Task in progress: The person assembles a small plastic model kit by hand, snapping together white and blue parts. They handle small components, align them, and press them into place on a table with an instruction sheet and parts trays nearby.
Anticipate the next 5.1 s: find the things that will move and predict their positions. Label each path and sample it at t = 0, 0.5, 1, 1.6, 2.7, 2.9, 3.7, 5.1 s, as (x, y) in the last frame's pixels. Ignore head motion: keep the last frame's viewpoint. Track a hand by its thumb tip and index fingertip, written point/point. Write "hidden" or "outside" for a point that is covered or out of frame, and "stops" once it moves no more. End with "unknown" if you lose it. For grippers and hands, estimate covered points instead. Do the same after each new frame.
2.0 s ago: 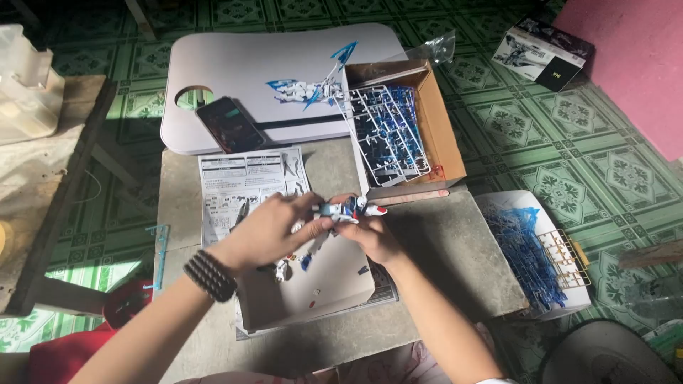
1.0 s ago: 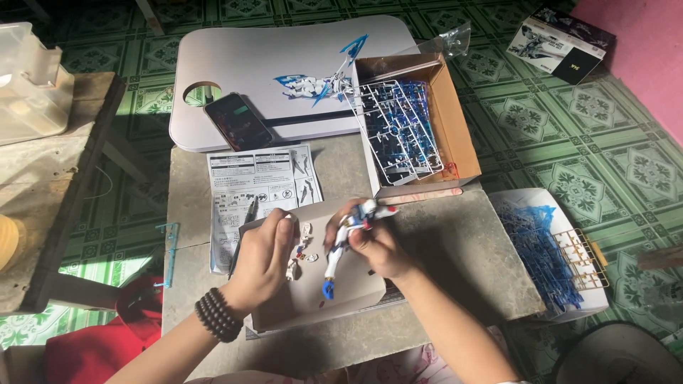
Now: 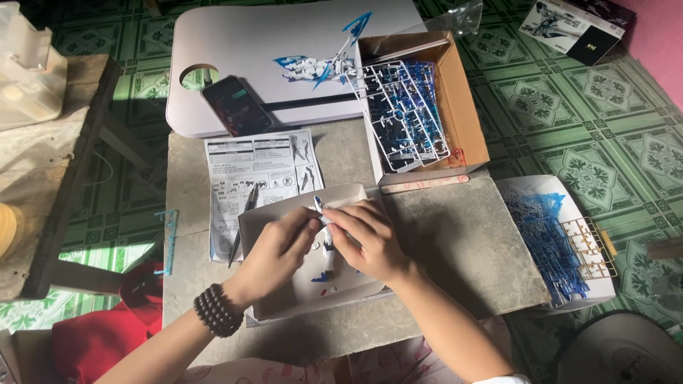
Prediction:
slim light blue and grey model part: (321, 218) (318, 223) (328, 225) (326, 235) (319, 228) stops
left hand: (313, 225)/(321, 230) (316, 237)/(317, 232) (316, 242)/(324, 211) (322, 226)/(328, 217) (316, 243)/(305, 240) (317, 243)/(305, 241) (316, 243)/(303, 236) (319, 235)/(312, 217)
right hand: (330, 222)/(320, 211) (325, 227)/(317, 221) (335, 220)/(326, 206) (337, 223)/(330, 213) (324, 242)/(316, 234) (321, 242)/(318, 233) (322, 239)/(313, 230) (320, 228)/(323, 209)

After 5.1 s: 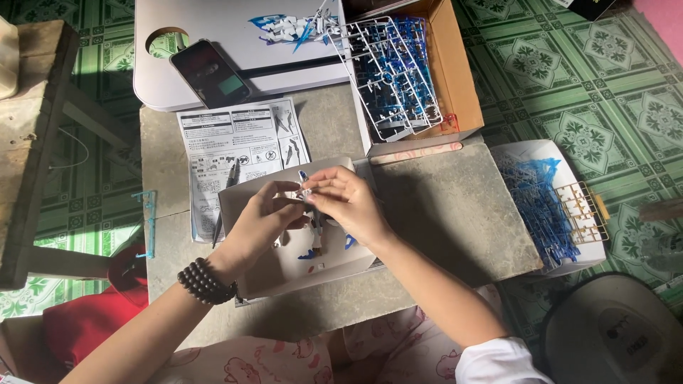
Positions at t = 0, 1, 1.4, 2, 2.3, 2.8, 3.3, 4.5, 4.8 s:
slim light blue and grey model part: (304, 196) (308, 190) (307, 194) (309, 192) (308, 195) (311, 194) (310, 188) (321, 190) (309, 190)
left hand: (304, 206)/(298, 188) (305, 196)/(304, 218) (302, 210)/(292, 215) (304, 211)/(296, 213) (302, 218)/(295, 221) (304, 215)/(303, 226) (305, 193)/(307, 214) (295, 209)/(300, 212) (290, 201)/(299, 193)
right hand: (307, 198)/(309, 179) (310, 192)/(307, 192) (309, 200)/(305, 198) (317, 192)/(311, 208) (322, 197)/(316, 213) (321, 191)/(316, 207) (320, 194)/(315, 207) (325, 188)/(313, 179) (318, 194)/(307, 177)

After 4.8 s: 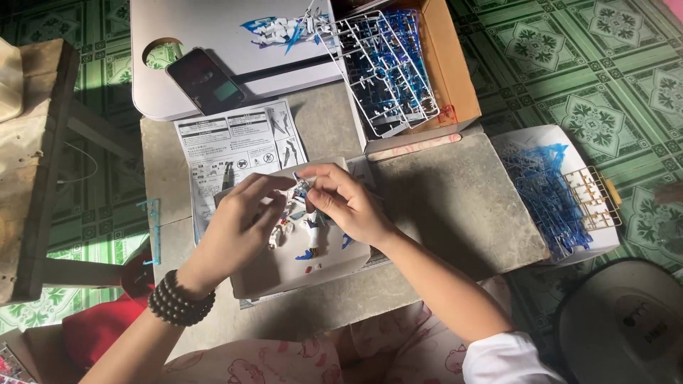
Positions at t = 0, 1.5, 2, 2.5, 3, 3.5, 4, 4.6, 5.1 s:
slim light blue and grey model part: (303, 189) (302, 196) (309, 223) (319, 189) (313, 186) (313, 187) (318, 188) (324, 189) (318, 193)
left hand: (283, 201)/(293, 193) (293, 212)/(291, 221) (266, 199)/(263, 211) (281, 240)/(265, 254) (291, 217)/(303, 210) (288, 206)/(294, 198) (295, 204)/(303, 195) (296, 212)/(318, 216) (300, 216)/(310, 216)
right hand: (312, 193)/(301, 176) (303, 200)/(305, 216) (300, 220)/(299, 231) (325, 179)/(317, 182) (318, 185)/(316, 176) (319, 190)/(317, 187) (320, 187)/(321, 181) (326, 181)/(325, 181) (317, 190)/(315, 184)

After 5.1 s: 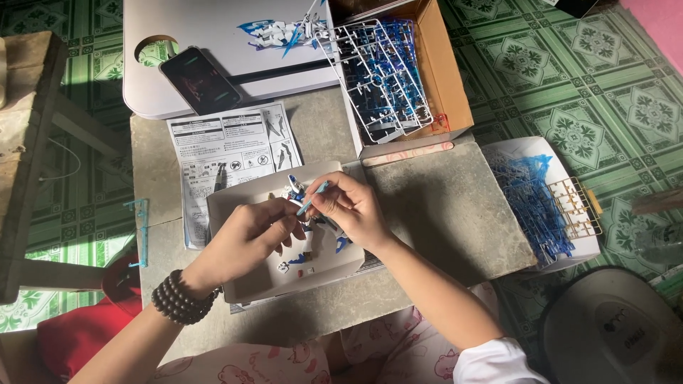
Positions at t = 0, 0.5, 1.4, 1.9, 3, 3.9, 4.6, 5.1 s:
slim light blue and grey model part: (312, 199) (304, 197) (303, 194) (305, 202) (295, 205) (276, 221) (279, 224) (276, 229)
left hand: (293, 222)/(303, 222) (298, 227)/(300, 225) (291, 215)/(287, 219) (277, 223)/(283, 223) (250, 205)/(274, 224) (262, 227)/(272, 238) (250, 220)/(256, 214) (251, 228)/(253, 232)
right hand: (311, 196)/(308, 190) (304, 211)/(298, 183) (307, 211)/(300, 185) (302, 207)/(298, 201) (308, 201)/(309, 198) (284, 220)/(275, 223) (276, 226)/(268, 225) (271, 233)/(262, 234)

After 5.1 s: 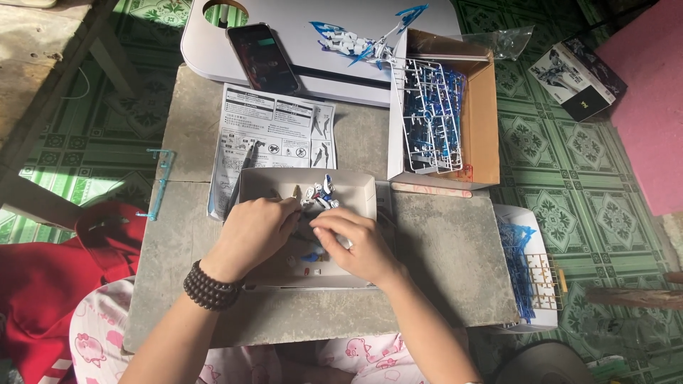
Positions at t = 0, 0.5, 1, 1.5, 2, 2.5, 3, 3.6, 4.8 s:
slim light blue and grey model part: (318, 224) (315, 217) (312, 211) (315, 202) (318, 192) (328, 193) (328, 191) (328, 185) (318, 188)
left hand: (288, 215)/(287, 219) (297, 228)/(294, 231) (292, 228)/(289, 229) (292, 209)/(287, 215) (300, 201)/(299, 201) (297, 187)/(306, 197) (313, 202)/(305, 215) (313, 220)/(309, 217) (311, 195)/(313, 191)
right hand: (318, 228)/(310, 226) (332, 225)/(313, 220) (324, 208)/(313, 204) (329, 210)/(321, 210) (314, 199)/(308, 187) (319, 187)/(313, 183) (326, 186)/(318, 185) (334, 180)/(324, 180) (317, 193)/(314, 183)

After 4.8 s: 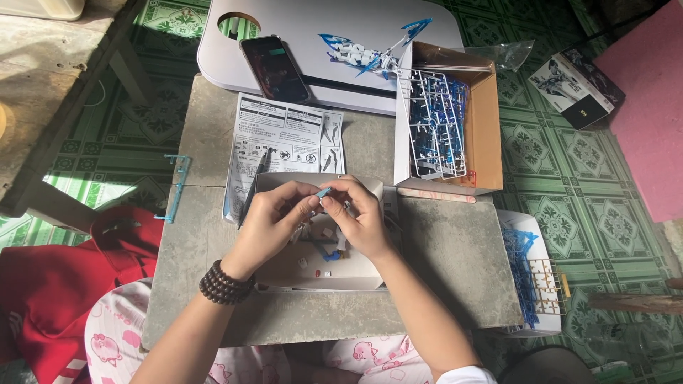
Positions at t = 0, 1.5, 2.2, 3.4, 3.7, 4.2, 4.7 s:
left hand: (318, 199)/(320, 196) (311, 199)/(319, 218) (318, 207)/(319, 228) (321, 210)/(320, 211) (318, 203)/(323, 210) (313, 199)/(320, 215) (315, 204)/(318, 212)
right hand: (323, 198)/(320, 189) (327, 194)/(319, 191) (332, 191)/(322, 195) (333, 193)/(331, 210) (336, 191)/(332, 206) (332, 196)/(328, 213) (328, 200)/(325, 214)

